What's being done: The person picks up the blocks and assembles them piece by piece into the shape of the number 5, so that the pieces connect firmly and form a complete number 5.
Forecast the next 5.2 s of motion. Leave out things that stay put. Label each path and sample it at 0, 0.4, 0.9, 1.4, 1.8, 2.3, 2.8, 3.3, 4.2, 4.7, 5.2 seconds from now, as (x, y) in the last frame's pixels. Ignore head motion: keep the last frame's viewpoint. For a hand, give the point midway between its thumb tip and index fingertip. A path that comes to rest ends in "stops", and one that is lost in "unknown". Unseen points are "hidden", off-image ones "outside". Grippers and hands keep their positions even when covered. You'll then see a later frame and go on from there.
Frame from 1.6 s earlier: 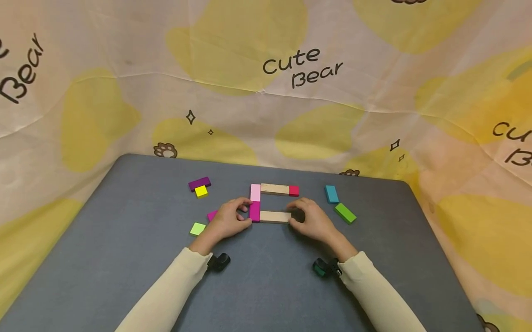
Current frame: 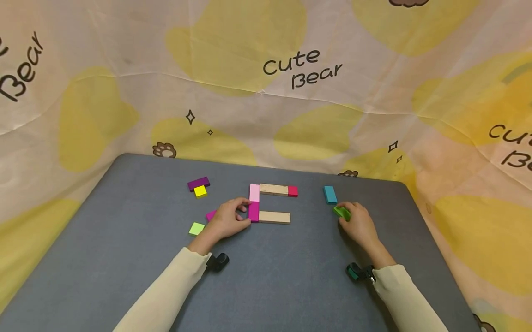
green rectangular block: (343, 213) (343, 213) (325, 219) (304, 224) (300, 225) (299, 226) stops
right hand: (336, 213) (337, 213) (319, 219) (299, 225) (295, 226) (292, 227) (291, 228) (290, 226) (286, 220) (286, 221) (289, 222)

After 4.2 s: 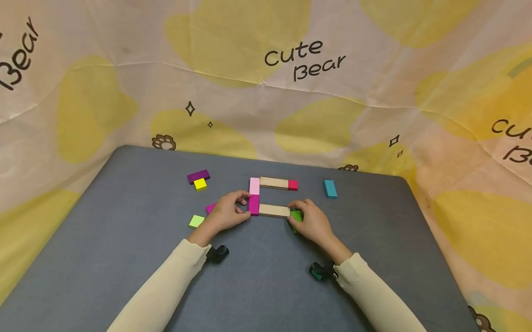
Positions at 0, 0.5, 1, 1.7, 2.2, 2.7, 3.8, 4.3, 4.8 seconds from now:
blue rectangular block: (330, 188) (330, 188) (330, 188) (330, 188) (330, 188) (330, 189) (332, 196) (325, 211) (316, 231)
right hand: (286, 213) (286, 215) (289, 216) (300, 210) (319, 193) (325, 189) (326, 196) (321, 210) (312, 232)

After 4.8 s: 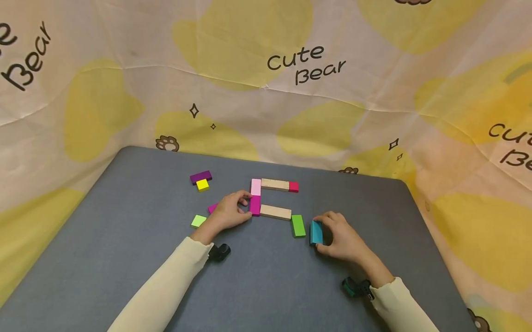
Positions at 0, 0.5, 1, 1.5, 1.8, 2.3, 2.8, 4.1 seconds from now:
blue rectangular block: (317, 232) (308, 251) (298, 253) (296, 251) (295, 249) stops
left hand: (249, 206) (248, 206) (248, 206) (249, 206) (248, 206) (249, 206) (245, 204) (190, 179)
right hand: (312, 233) (302, 251) (291, 253) (293, 255) (291, 253) stops

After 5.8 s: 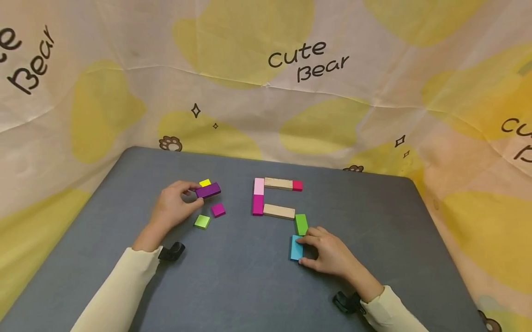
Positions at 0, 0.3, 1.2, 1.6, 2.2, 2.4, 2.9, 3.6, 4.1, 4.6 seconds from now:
purple rectangular block: (208, 190) (231, 210) (270, 252) (276, 257) stops
left hand: (198, 194) (220, 214) (260, 253) (265, 258) (267, 259) (267, 259) (267, 253) (230, 226) (206, 215) (200, 219)

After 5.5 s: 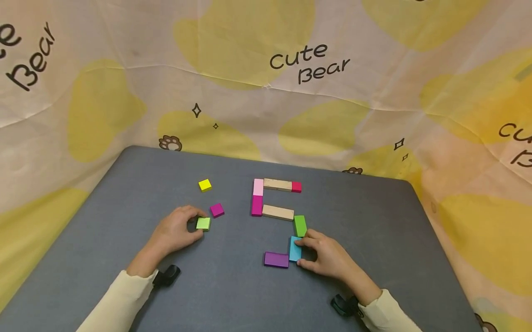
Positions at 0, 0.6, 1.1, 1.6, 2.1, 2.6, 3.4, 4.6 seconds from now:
light green square block: (203, 223) (232, 239) (249, 252) (254, 256) stops
left hand: (200, 225) (229, 241) (246, 254) (251, 258) (253, 260) (254, 260) (255, 261) (215, 211)

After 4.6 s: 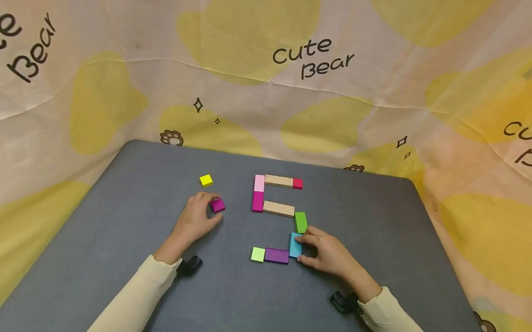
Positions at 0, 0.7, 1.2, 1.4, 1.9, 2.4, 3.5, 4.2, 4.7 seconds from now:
magenta square block: (218, 205) (218, 210) (235, 232) (239, 238) (244, 246) stops
left hand: (216, 206) (215, 213) (230, 234) (235, 240) (240, 247) (242, 248) (232, 214) (211, 193) (207, 184)

